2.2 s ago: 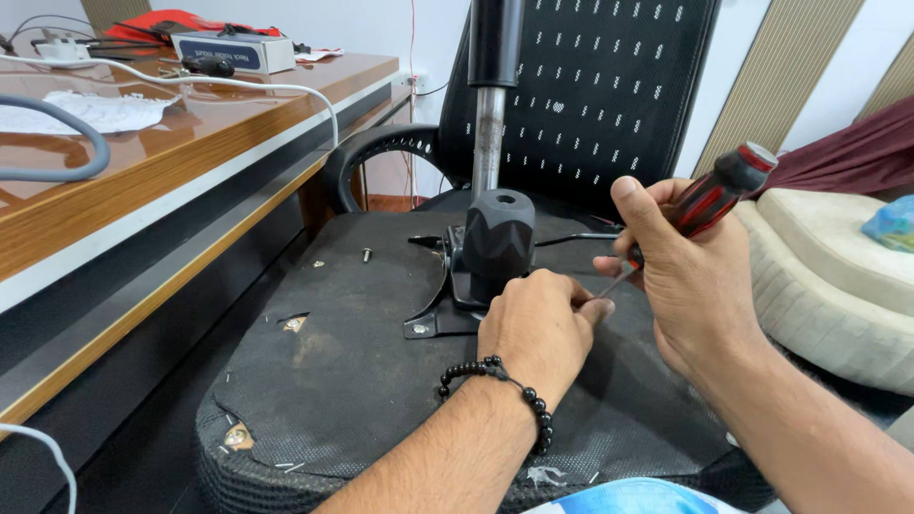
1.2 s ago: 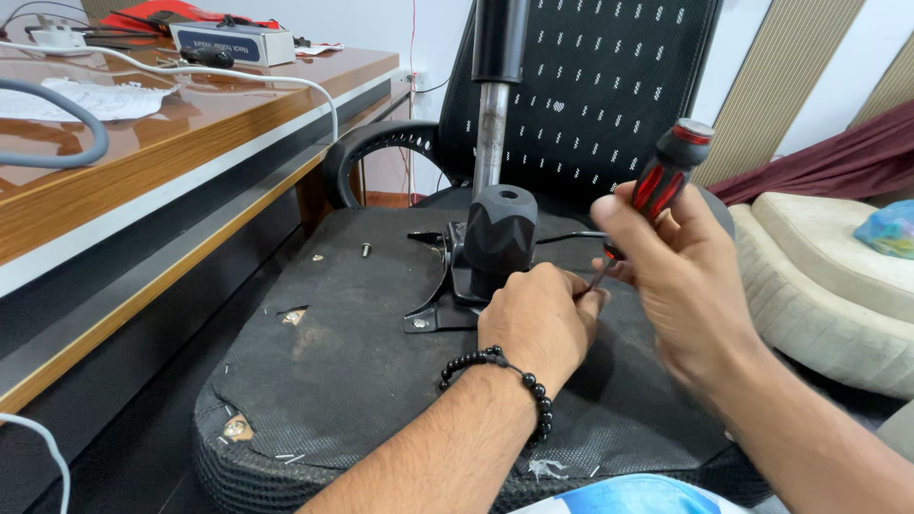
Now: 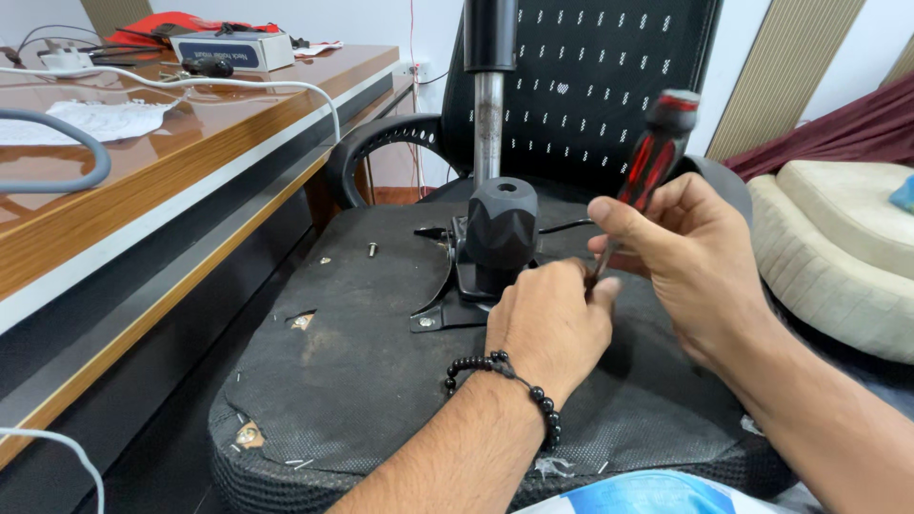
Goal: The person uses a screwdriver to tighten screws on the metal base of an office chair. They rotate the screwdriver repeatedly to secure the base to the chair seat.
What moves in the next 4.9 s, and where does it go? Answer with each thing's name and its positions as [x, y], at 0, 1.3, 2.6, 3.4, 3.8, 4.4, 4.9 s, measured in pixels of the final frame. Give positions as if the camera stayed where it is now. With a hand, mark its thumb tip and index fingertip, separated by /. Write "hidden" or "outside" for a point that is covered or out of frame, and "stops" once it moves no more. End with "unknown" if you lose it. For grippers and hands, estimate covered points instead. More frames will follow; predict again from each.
red and black screwdriver: [641, 186] [634, 181] [666, 190] [681, 193] [665, 204] [684, 194] [683, 188]
left hand: [612, 289]/[594, 297] [602, 285]/[588, 297] [598, 289]/[587, 298] [600, 290]/[590, 301] [594, 298]/[588, 298] [597, 293]/[586, 297] [594, 289]/[591, 286]
right hand: [610, 206]/[636, 210] [637, 230]/[614, 208] [636, 212]/[628, 216] [627, 214]/[657, 224] [595, 224]/[625, 208] [639, 190]/[638, 219] [622, 209]/[617, 221]

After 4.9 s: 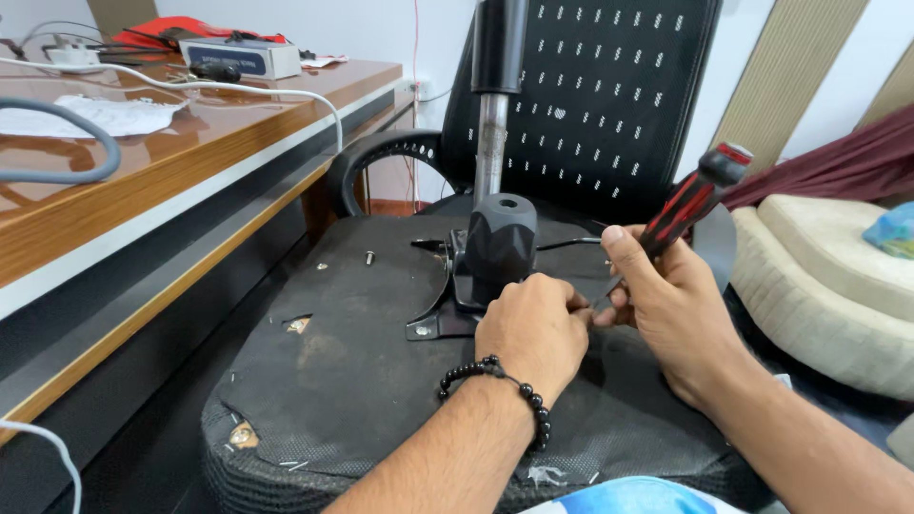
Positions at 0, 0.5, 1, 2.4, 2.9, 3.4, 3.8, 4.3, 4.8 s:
red and black screwdriver: [671, 224] [637, 215] [644, 215] [643, 215] [659, 221] [624, 212] [634, 212] stops
right hand: [614, 240]/[609, 250] [627, 245]/[617, 252] [640, 235]/[627, 243] [638, 247]/[609, 247] [642, 240]/[636, 248] [607, 254]/[588, 244] [610, 241]/[624, 242] [613, 257]/[616, 244] [622, 246]/[604, 240]

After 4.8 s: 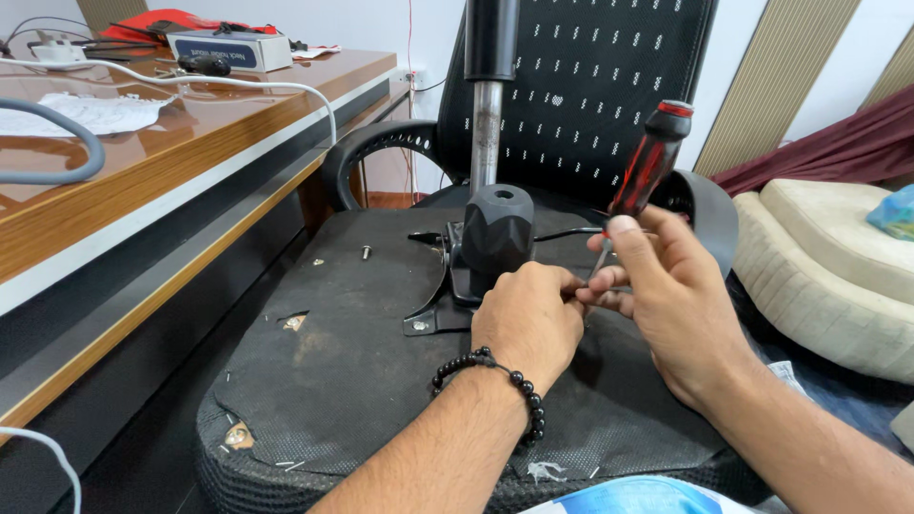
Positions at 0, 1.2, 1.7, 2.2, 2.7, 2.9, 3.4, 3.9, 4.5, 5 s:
red and black screwdriver: [637, 188] [667, 199] [626, 186] [624, 192] [612, 188] [583, 198] [624, 201] [601, 194] [603, 192] [629, 192]
left hand: [585, 298]/[581, 292] [586, 305]/[579, 299] [581, 300]/[581, 295] [594, 290]/[575, 304] [581, 307]/[574, 290] [582, 311]/[568, 296] [587, 302]/[582, 296] [592, 297]/[575, 307] [578, 311]/[572, 312] [577, 291]/[577, 296]
right hand: [624, 224]/[605, 220] [632, 214]/[636, 222] [613, 226]/[611, 218] [619, 232]/[594, 207] [603, 239]/[598, 209] [588, 246]/[561, 243] [578, 248]/[603, 249] [584, 262]/[573, 261] [593, 254]/[574, 244] [596, 254]/[597, 254]

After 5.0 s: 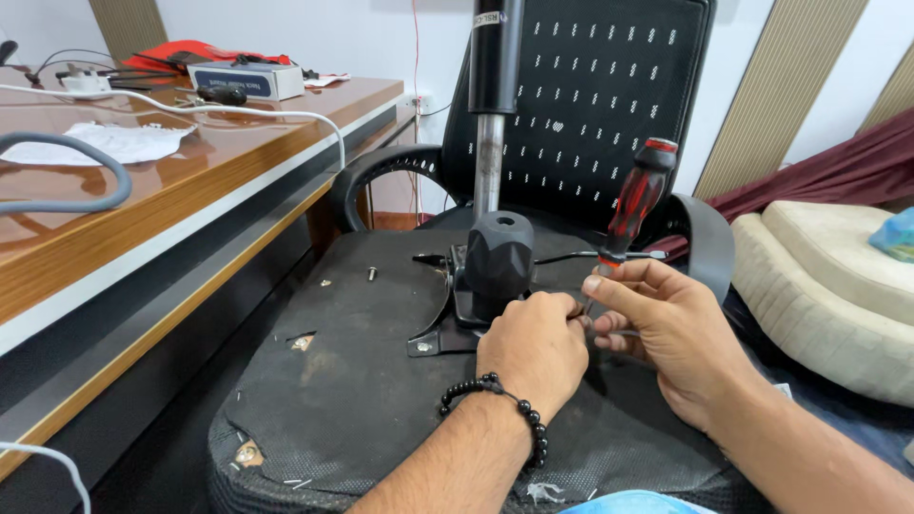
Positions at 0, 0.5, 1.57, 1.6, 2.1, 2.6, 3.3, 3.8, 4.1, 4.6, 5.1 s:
red and black screwdriver: [628, 223] [629, 227] [637, 233] [634, 231] [618, 230] [640, 232] [593, 228] [626, 228] [624, 223] stops
left hand: [580, 318]/[580, 323] [582, 325]/[567, 325] [585, 331]/[568, 329] [586, 331]/[568, 329] [587, 340]/[574, 336] [593, 331]/[575, 334] stops
right hand: [597, 282]/[599, 282] [597, 278]/[602, 288] [599, 285]/[602, 290] [597, 286]/[601, 292] [597, 292]/[591, 269] [602, 283]/[614, 282] [587, 286]/[578, 280] [592, 287]/[597, 296] [601, 283]/[595, 268] [586, 291]/[593, 292] [598, 284]/[579, 289]

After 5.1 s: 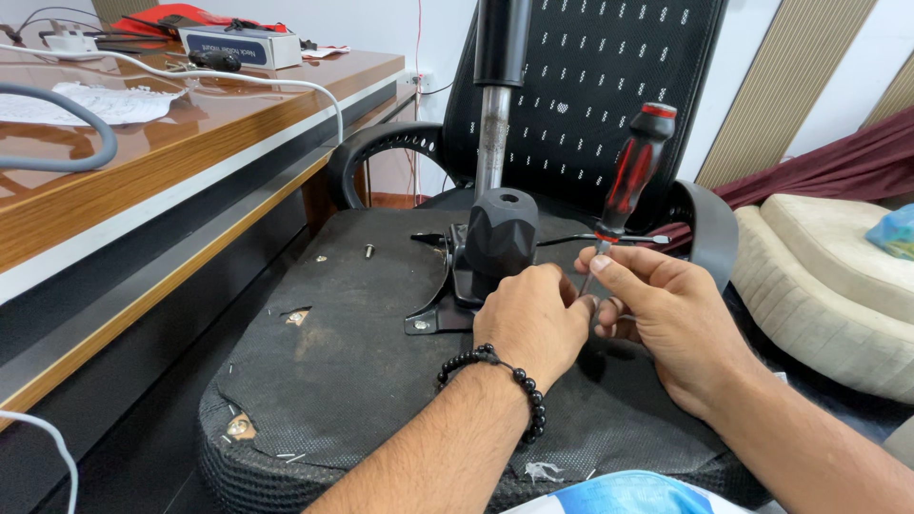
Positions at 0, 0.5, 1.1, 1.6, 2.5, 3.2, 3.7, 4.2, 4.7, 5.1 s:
red and black screwdriver: [624, 197] [631, 196] [649, 210] [611, 196] [647, 202] [659, 209] [619, 196] [624, 204] stops
left hand: [593, 303]/[569, 310] [585, 307]/[578, 302] [583, 301]/[577, 300] [583, 313]/[565, 309] [580, 303]/[570, 316] [571, 312]/[573, 312] [574, 316]/[573, 314] [573, 314]/[571, 313] [581, 319]/[576, 310] [581, 318]/[577, 312]
right hand: [600, 261]/[580, 266] [596, 262]/[600, 269] [616, 254]/[598, 259] [591, 268]/[568, 265] [603, 267]/[583, 255] [606, 264]/[592, 259] [593, 263]/[586, 262] [602, 268]/[584, 257] [604, 265]/[584, 258] [594, 267]/[597, 271]

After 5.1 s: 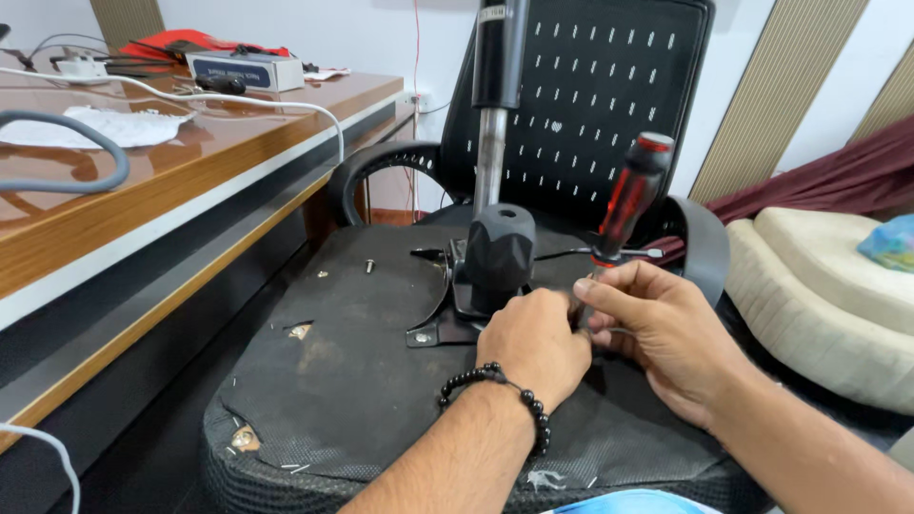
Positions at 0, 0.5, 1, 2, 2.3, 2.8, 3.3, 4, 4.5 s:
red and black screwdriver: [620, 226] [621, 230] [656, 238] [642, 229] [614, 226] [645, 230] [643, 227] [632, 232] [620, 233]
left hand: [579, 337]/[575, 331] [586, 330]/[573, 335] [582, 326]/[582, 323] [595, 325]/[584, 326] [595, 325]/[578, 327] [590, 318]/[584, 326] [594, 326]/[582, 326] stops
right hand: [591, 287]/[595, 291] [590, 287]/[597, 292] [615, 284]/[598, 277] [593, 292]/[578, 283] [597, 289]/[578, 288] [612, 285]/[592, 279] [596, 284]/[613, 292] stops

